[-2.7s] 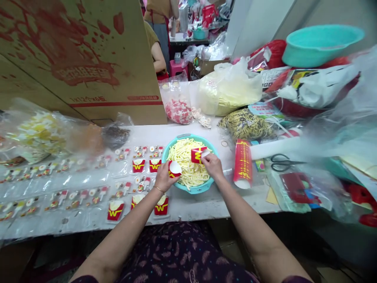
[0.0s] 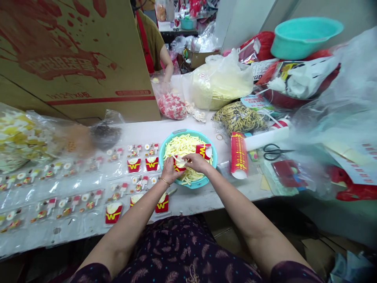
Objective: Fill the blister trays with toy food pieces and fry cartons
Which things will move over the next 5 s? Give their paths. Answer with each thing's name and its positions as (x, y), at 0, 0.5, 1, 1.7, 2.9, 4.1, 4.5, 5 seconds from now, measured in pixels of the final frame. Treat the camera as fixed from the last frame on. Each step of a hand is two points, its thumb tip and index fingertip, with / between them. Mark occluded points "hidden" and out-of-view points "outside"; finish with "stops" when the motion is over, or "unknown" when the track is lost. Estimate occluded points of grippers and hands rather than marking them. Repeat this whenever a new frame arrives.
red fry carton with yellow W: (179, 164) (175, 165) (168, 163) (173, 164) (179, 163) (170, 173) (122, 181) (112, 171)
left hand: (185, 170)/(179, 158) (179, 173)/(174, 157) (174, 170)/(167, 153) (178, 170)/(171, 154) (186, 169)/(178, 158) (175, 172)/(173, 167) (126, 181)/(122, 174) (117, 183)/(114, 177)
right hand: (184, 165)/(180, 164) (179, 190)/(176, 190) (185, 185)/(182, 185) (186, 157)/(183, 156) (184, 163)/(176, 166) (172, 169)/(174, 174) (126, 176)/(128, 179) (113, 168)/(113, 168)

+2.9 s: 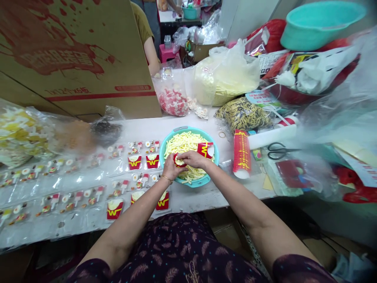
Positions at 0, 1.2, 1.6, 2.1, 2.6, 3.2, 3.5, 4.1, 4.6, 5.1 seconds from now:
red fry carton with yellow W: (179, 161) (171, 172) (124, 178) (115, 168) stops
red fry carton with yellow W: (206, 150) (206, 150) (206, 150) (206, 150) (206, 150) (204, 149) (184, 167) (181, 170) (172, 167) (179, 161)
left hand: (186, 167)/(178, 156) (175, 170)/(174, 166) (126, 178)/(122, 171) (118, 180)/(115, 174) (119, 176)/(117, 170) (167, 172)/(167, 162) (186, 178)/(181, 159) (185, 176)/(174, 160) (176, 172)/(168, 155) (180, 170)/(174, 151)
right hand: (184, 162)/(176, 164) (172, 168)/(174, 173) (126, 173)/(128, 177) (114, 165)/(114, 165) (120, 172)/(116, 167) (207, 150)/(208, 151) (184, 169)/(185, 174) (191, 148)/(190, 141) (193, 158)/(189, 150) (190, 157)/(184, 148)

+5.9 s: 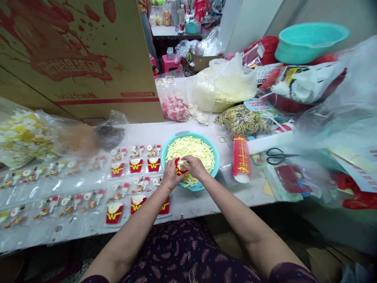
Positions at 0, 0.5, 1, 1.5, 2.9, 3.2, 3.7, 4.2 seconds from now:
red fry carton with yellow W: (181, 167) (179, 166) (180, 167) (181, 165) (113, 181) (88, 180) (93, 180) (93, 180)
left hand: (183, 172)/(178, 158) (185, 172)/(179, 160) (185, 173)/(177, 161) (186, 172)/(179, 160) (118, 184)/(112, 174) (85, 191)/(78, 185) (97, 197)/(93, 189) (101, 189)/(100, 182)
right hand: (181, 165)/(178, 161) (183, 168)/(180, 170) (198, 159)/(196, 154) (199, 153)/(198, 151) (111, 181)/(110, 184) (89, 175)/(89, 178) (95, 180)/(95, 179) (104, 183)/(99, 181)

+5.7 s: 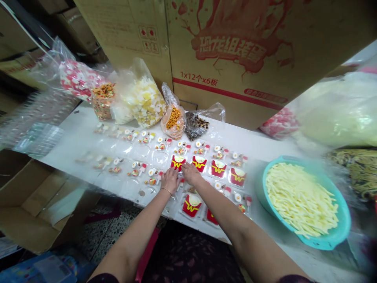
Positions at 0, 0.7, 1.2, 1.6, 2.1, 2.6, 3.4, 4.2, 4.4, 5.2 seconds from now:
red fry carton with yellow W: hidden hidden hidden hidden outside (305, 212) (291, 210) (298, 202) (296, 201) (286, 198)
red fry carton with yellow W: hidden hidden hidden hidden outside (324, 198) (314, 182) stops
left hand: (180, 177)/(179, 168) (182, 174)/(182, 167) (189, 173)/(186, 166) (293, 205)/(294, 193) outside (313, 227)/(305, 200) (296, 222)/(289, 196) (298, 210)/(295, 191) (298, 211)/(297, 192) (293, 210)/(284, 189)
right hand: (184, 174)/(180, 168) (177, 166)/(175, 158) (232, 197)/(227, 193) outside outside (357, 217)/(350, 218) (306, 210)/(301, 198) (309, 206)/(303, 195) (309, 208)/(302, 196) (316, 223)/(306, 209)

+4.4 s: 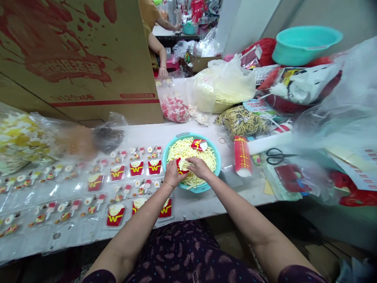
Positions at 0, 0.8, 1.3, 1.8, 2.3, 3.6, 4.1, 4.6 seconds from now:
red fry carton with yellow W: (182, 166) (175, 168) (181, 168) (183, 167) (183, 168) (156, 184) (82, 225) (86, 230)
left hand: (186, 172)/(180, 160) (181, 174)/(174, 161) (186, 176)/(179, 162) (189, 172)/(183, 161) (191, 173)/(182, 162) (161, 186)/(158, 180) (86, 246)/(79, 242) (89, 239)/(88, 234)
right hand: (187, 167)/(183, 161) (197, 175)/(190, 168) (194, 165)/(192, 163) (187, 167)/(182, 164) (185, 166)/(180, 167) (154, 187)/(155, 192) (79, 223)/(83, 227) (93, 222)/(88, 222)

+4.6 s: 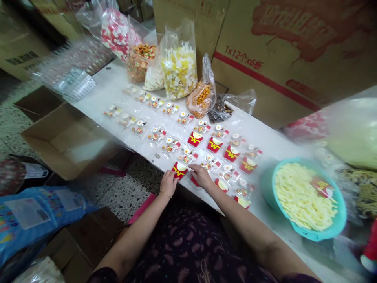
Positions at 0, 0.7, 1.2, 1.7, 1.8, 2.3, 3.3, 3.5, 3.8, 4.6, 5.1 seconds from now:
red fry carton with yellow W: (322, 187) (321, 187) (306, 201) (268, 189) (268, 188) (283, 192) (295, 200) (295, 197) (292, 198) (284, 193) (292, 197)
left hand: (178, 177)/(178, 174) (244, 184)/(244, 175) (310, 218)/(326, 200) (286, 206)/(277, 180) (286, 206)/(278, 180) (299, 210)/(298, 185) (301, 212)/(309, 195) (302, 210)/(311, 195) (300, 209)/(306, 195) (295, 207)/(299, 189) (302, 210)/(304, 193)
right hand: (192, 171)/(187, 167) (339, 197)/(334, 197) (321, 216)/(317, 220) (298, 203)/(297, 188) (297, 200)/(291, 188) (339, 215)/(326, 201) (318, 210)/(314, 208) (320, 209)/(313, 205) (318, 210)/(311, 208) (329, 210)/(317, 202) (320, 210)/(311, 206)

